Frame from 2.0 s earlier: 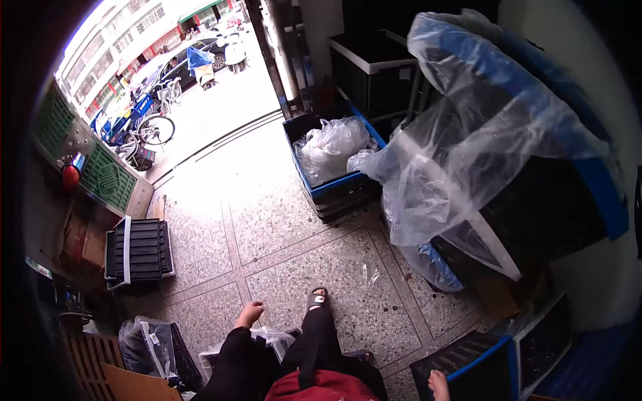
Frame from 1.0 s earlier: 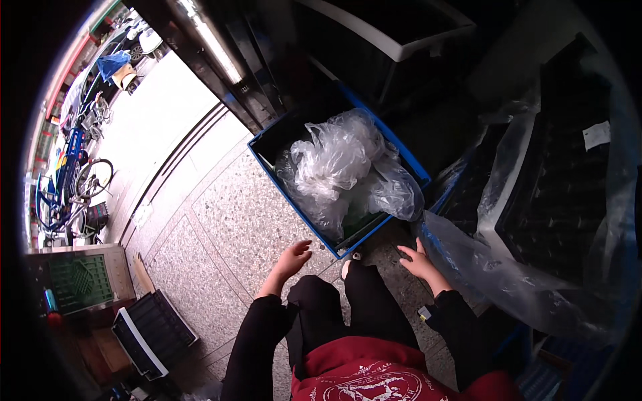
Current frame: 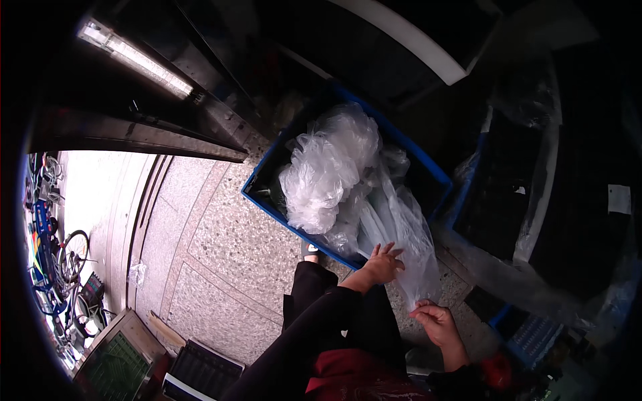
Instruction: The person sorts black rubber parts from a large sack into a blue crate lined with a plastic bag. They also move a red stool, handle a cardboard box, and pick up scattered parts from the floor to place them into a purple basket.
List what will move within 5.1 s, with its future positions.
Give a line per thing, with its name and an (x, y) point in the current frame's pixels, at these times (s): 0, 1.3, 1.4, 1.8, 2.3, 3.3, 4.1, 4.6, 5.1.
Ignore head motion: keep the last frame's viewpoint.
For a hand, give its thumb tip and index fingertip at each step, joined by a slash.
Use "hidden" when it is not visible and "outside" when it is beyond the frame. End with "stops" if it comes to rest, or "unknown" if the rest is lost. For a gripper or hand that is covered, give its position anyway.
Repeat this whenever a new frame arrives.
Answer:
large clear plastic liner bag: (349, 130) (349, 130) (349, 130) (346, 134) (271, 138) (590, 360) (410, 370) outside (515, 390)
crumpled whitish plastic bag: (316, 185) (372, 265) (387, 263) (397, 253) (387, 225) (512, 378) hidden hidden hidden
thin transparent plastic bag: (399, 236) (409, 200) (409, 200) (409, 200) (409, 200) (409, 200) hidden hidden hidden
left hand: (392, 274)/(401, 253) (355, 276)/(372, 263) (353, 253)/(363, 230) (364, 157)/(356, 149) (224, 152)/(243, 143) unknown
right hand: (422, 314)/(417, 313) (391, 268)/(395, 254) (402, 270)/(405, 258) (434, 282)/(435, 276) (413, 253)/(430, 242) (550, 391)/(558, 390) outside outside outside

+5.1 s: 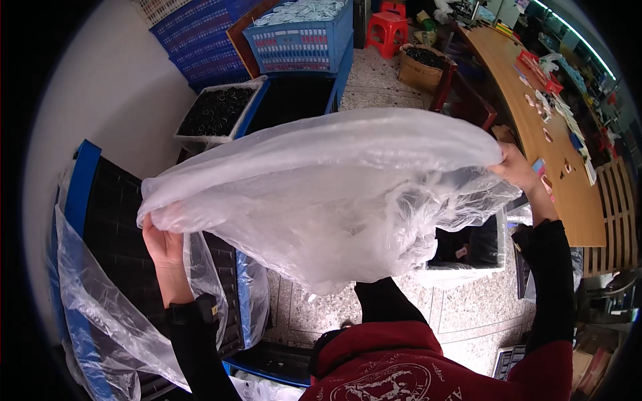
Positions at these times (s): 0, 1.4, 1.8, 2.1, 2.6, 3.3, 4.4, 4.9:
large clear plastic liner bag: (326, 195) (279, 39) (285, 51) (286, 43) (283, 62) (242, 113) (283, 124) (297, 136)
left hand: (150, 214)/(159, 195) (226, 140)/(224, 145) (289, 107)/(289, 122) (308, 73)/(314, 83) (259, 142)/(259, 147) (222, 171)/(229, 174) (314, 160)/(322, 154) (315, 177)/(315, 185)
right hand: (490, 164)/(484, 151) outside (324, 20)/(323, 22) (331, 10)/(329, 10) (317, 30)/(316, 31) (292, 52)/(292, 51) (340, 118)/(339, 119) (379, 118)/(378, 114)

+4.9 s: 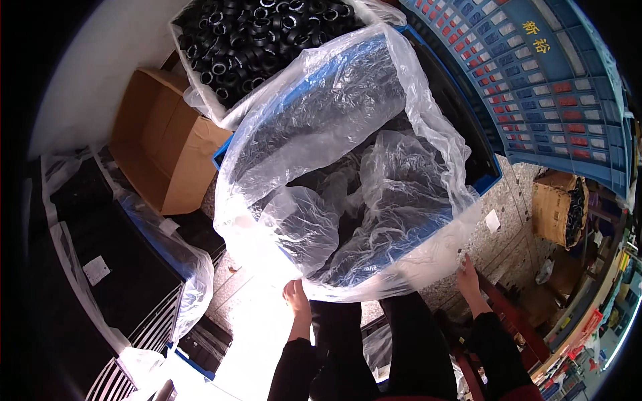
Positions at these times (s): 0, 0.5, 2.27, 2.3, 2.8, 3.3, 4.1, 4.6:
large clear plastic liner bag: (346, 175) (343, 177) (379, 169) (382, 166) (377, 189) (354, 191) (353, 164) (359, 177)
left hand: (311, 282)/(305, 279) (305, 277)/(298, 269) (434, 57)/(422, 40) (444, 53)/(429, 36) (408, 71)/(397, 62) (258, 170)/(222, 150) (225, 127)/(226, 129) (252, 255)/(235, 249)
right hand: (459, 272)/(468, 256) (460, 219)/(468, 208) (502, 204)/(499, 203) (505, 200)/(502, 199) (484, 210)/(480, 204) (493, 184)/(492, 175) (488, 188)/(494, 174) (486, 184)/(489, 167)

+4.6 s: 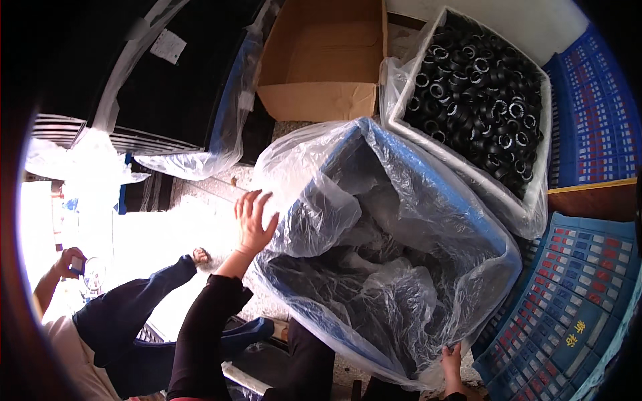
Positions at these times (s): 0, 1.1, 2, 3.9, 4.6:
large clear plastic liner bag: (386, 251) (402, 272) stops
left hand: (278, 218)/(273, 198) (417, 334)/(409, 315) (288, 278)/(283, 277) outside (484, 388)/(487, 381)
right hand: (445, 349)/(458, 342) (531, 371)/(526, 371) (532, 398)/(533, 386) outside outside

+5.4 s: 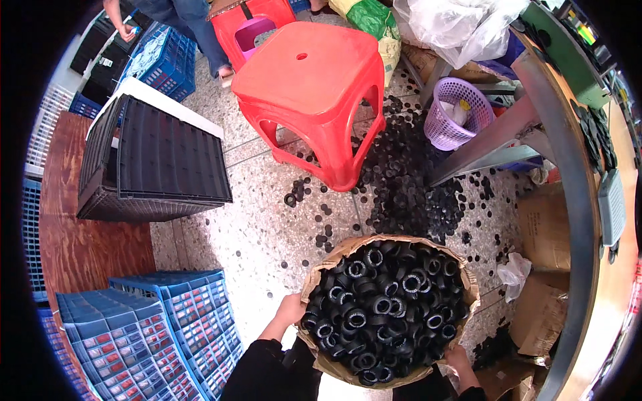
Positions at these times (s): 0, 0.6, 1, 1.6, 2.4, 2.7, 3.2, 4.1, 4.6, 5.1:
round cardboard box of black rubber rings: (387, 311) (378, 325) (360, 350) hidden hidden hidden hidden outside outside outside
left hand: (305, 303)/(304, 301) (287, 325)/(286, 323) (246, 371)/(246, 366) outside unknown
right hand: (446, 349)/(449, 351) (451, 368)/(455, 367) (474, 380)/(476, 375) outside unknown

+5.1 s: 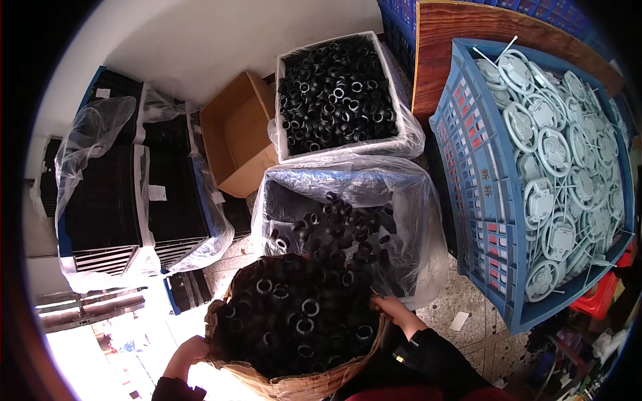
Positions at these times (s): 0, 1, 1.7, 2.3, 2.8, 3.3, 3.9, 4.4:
large clear plastic liner bag: (349, 223) (349, 223) (349, 223) (332, 238) (334, 237) (346, 252) (342, 268) (350, 270)
left hand: (218, 348)/(217, 350) (221, 356)/(224, 353) (222, 367)/(223, 360) (225, 369)/(229, 366) (226, 369)/(232, 370) (231, 365)/(233, 358) (232, 361)/(236, 355) (234, 364)/(238, 359)
right hand: (373, 300)/(372, 304) (372, 309)/(369, 312) (389, 272)/(386, 292) (379, 265)/(385, 260) (409, 250)/(402, 245) (446, 304)/(442, 296) (465, 294)/(455, 286) (478, 300)/(478, 290)

